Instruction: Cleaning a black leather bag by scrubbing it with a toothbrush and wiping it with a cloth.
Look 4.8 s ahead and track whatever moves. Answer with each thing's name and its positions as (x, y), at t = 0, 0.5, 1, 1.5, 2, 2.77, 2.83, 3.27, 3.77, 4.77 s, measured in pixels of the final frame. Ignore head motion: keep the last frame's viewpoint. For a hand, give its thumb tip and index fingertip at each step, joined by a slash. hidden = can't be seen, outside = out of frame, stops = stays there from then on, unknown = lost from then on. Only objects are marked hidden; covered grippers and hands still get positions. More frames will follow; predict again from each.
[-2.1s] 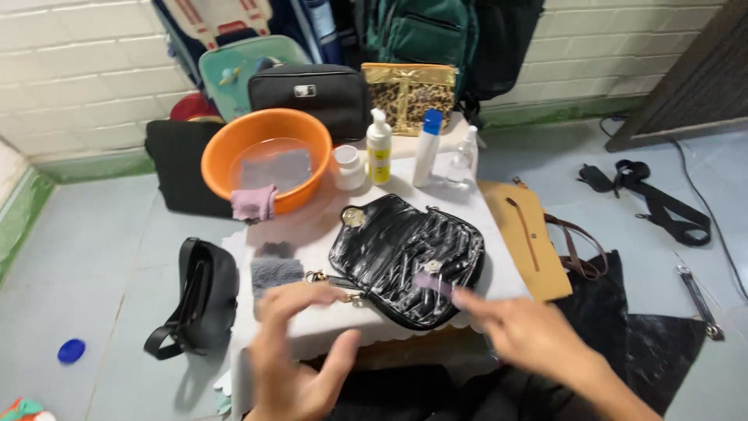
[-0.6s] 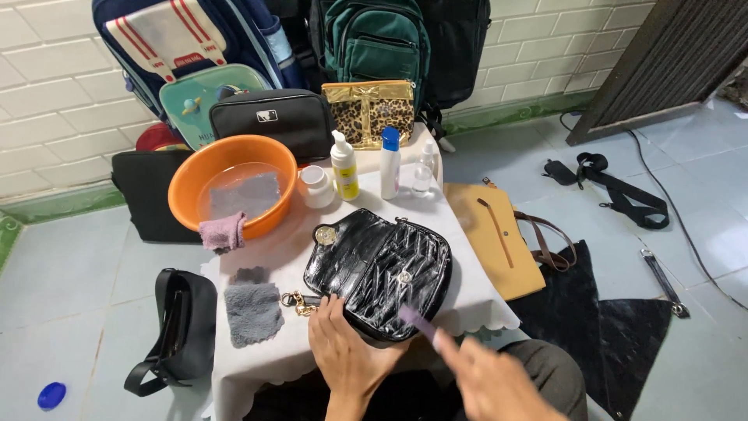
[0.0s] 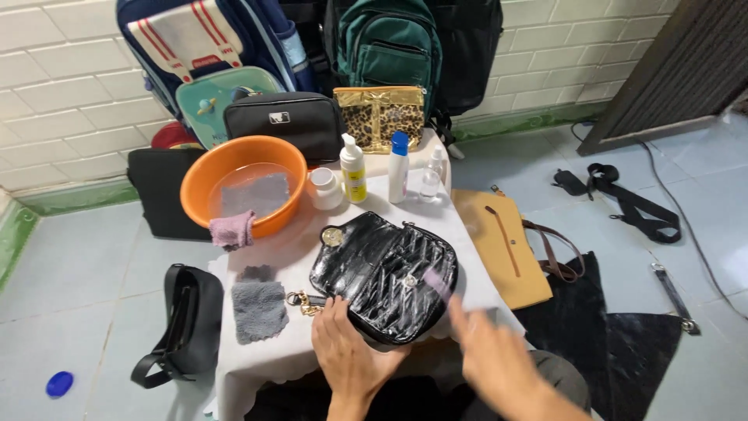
purple toothbrush: (443, 290) (443, 255) (397, 287) (396, 265) (375, 246) (342, 257) (340, 261) (381, 266) (396, 274) (427, 289)
left hand: (411, 331)/(345, 296) (414, 332)/(345, 297) (414, 335)/(348, 299) (410, 335)/(344, 300) (414, 338)/(345, 303) (414, 339)/(350, 304) (414, 337)/(347, 302) (412, 343)/(341, 309) (349, 317)/(348, 317) (406, 338)/(339, 300)
right hand: (474, 341)/(459, 295) (456, 302)/(452, 268) (429, 315)/(413, 285) (424, 305)/(406, 273) (391, 277)/(388, 253) (371, 281)/(360, 255) (365, 285)/(352, 266) (401, 299)/(384, 267) unknown

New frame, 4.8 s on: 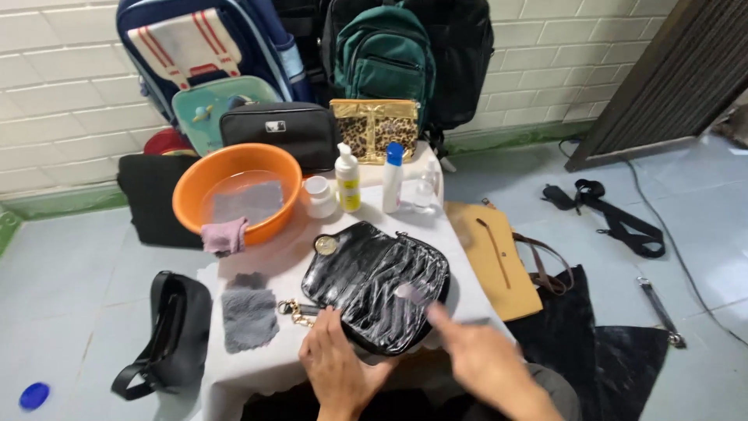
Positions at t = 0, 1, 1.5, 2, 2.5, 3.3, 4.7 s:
purple toothbrush: (423, 302) (458, 285) (430, 275) (393, 284) (435, 262) (444, 296) (417, 341)
right hand: (449, 349)/(428, 320) (487, 340)/(460, 305) (462, 319)/(448, 279) (437, 311)/(410, 277) (464, 303)/(440, 265) (480, 337)/(451, 311) (456, 379)/(429, 327)

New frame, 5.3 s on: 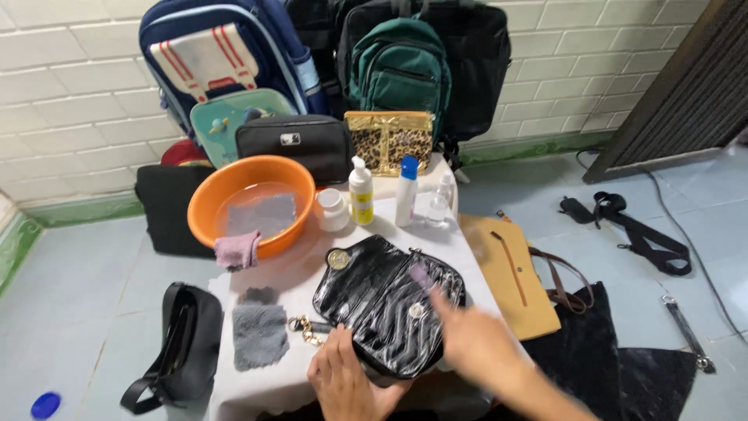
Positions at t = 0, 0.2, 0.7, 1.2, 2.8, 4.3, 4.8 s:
purple toothbrush: (428, 285) (411, 307) (403, 327) (405, 324) hidden (419, 300) (420, 298)
right hand: (448, 333)/(435, 292) (444, 335)/(425, 305) (435, 363)/(413, 327) (438, 354)/(414, 327) unknown

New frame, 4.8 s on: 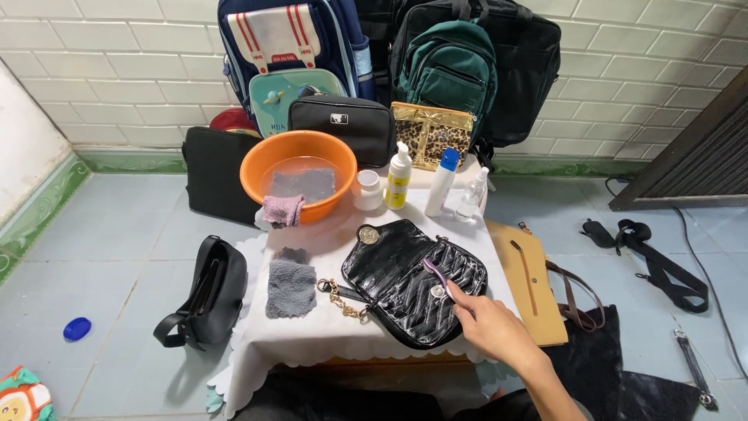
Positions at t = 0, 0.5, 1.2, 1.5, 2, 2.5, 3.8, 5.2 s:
purple toothbrush: (441, 277) (446, 273) (454, 261) (454, 265) (470, 289) (459, 308) (419, 248) (387, 252)
right hand: (460, 310)/(448, 289) (466, 302)/(453, 281) (467, 299)/(462, 262) (472, 295)/(462, 264) (501, 321)/(467, 286) (494, 360)/(475, 316) (445, 278)/(430, 266) (397, 291)/(402, 255)

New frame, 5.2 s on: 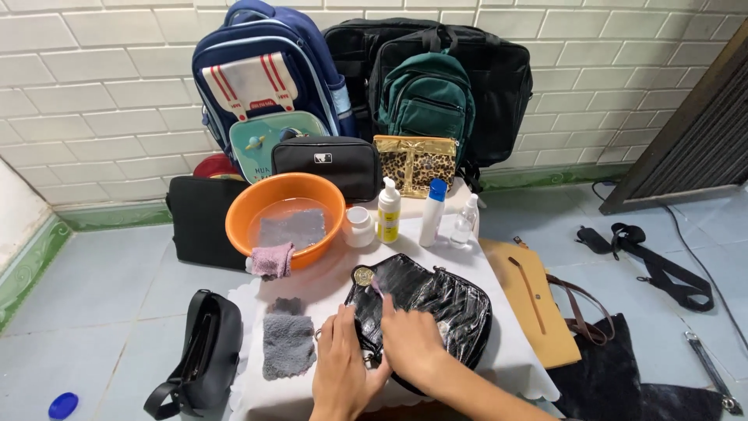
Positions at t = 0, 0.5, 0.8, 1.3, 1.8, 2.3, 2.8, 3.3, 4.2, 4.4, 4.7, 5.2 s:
purple toothbrush: (380, 291) (408, 267) (396, 268) (385, 308) (416, 282) (406, 305) (417, 285) (386, 302) (365, 326) (371, 328) (375, 338) (399, 315)
right hand: (393, 333)/(396, 292) (415, 296)/(422, 272) (403, 302)/(411, 278) (390, 351)/(401, 327) (408, 321)/(414, 318) (390, 353)/(399, 343) (399, 324)/(407, 325) (411, 343)/(397, 311) (397, 336)/(375, 331) (406, 354)/(381, 331) (414, 365)/(390, 344) (430, 333)/(409, 323)

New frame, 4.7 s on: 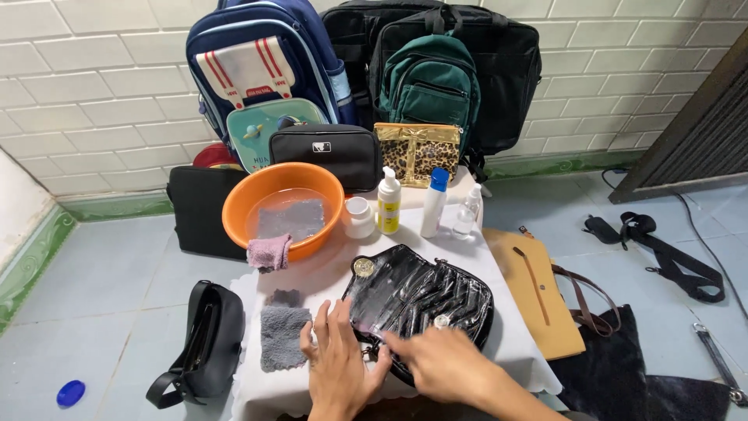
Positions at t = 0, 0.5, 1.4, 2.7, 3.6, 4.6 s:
purple toothbrush: (376, 333) (401, 310) (385, 311) (446, 298) (467, 365) (471, 331)
black quilted leather bag with gold chain: (418, 310) (419, 314) (421, 314) (426, 328) (429, 326) (427, 319)
left hand: (384, 348)/(346, 303) (386, 350)/(347, 301) (386, 349)/(348, 302) (382, 347)/(348, 301) (462, 405)/(402, 345) (461, 384)/(400, 331)
right hand: (416, 361)/(392, 339) (433, 329)/(412, 318) (415, 336)/(374, 305) (476, 324)/(447, 292) (497, 413)/(482, 379) (511, 367)/(478, 344)

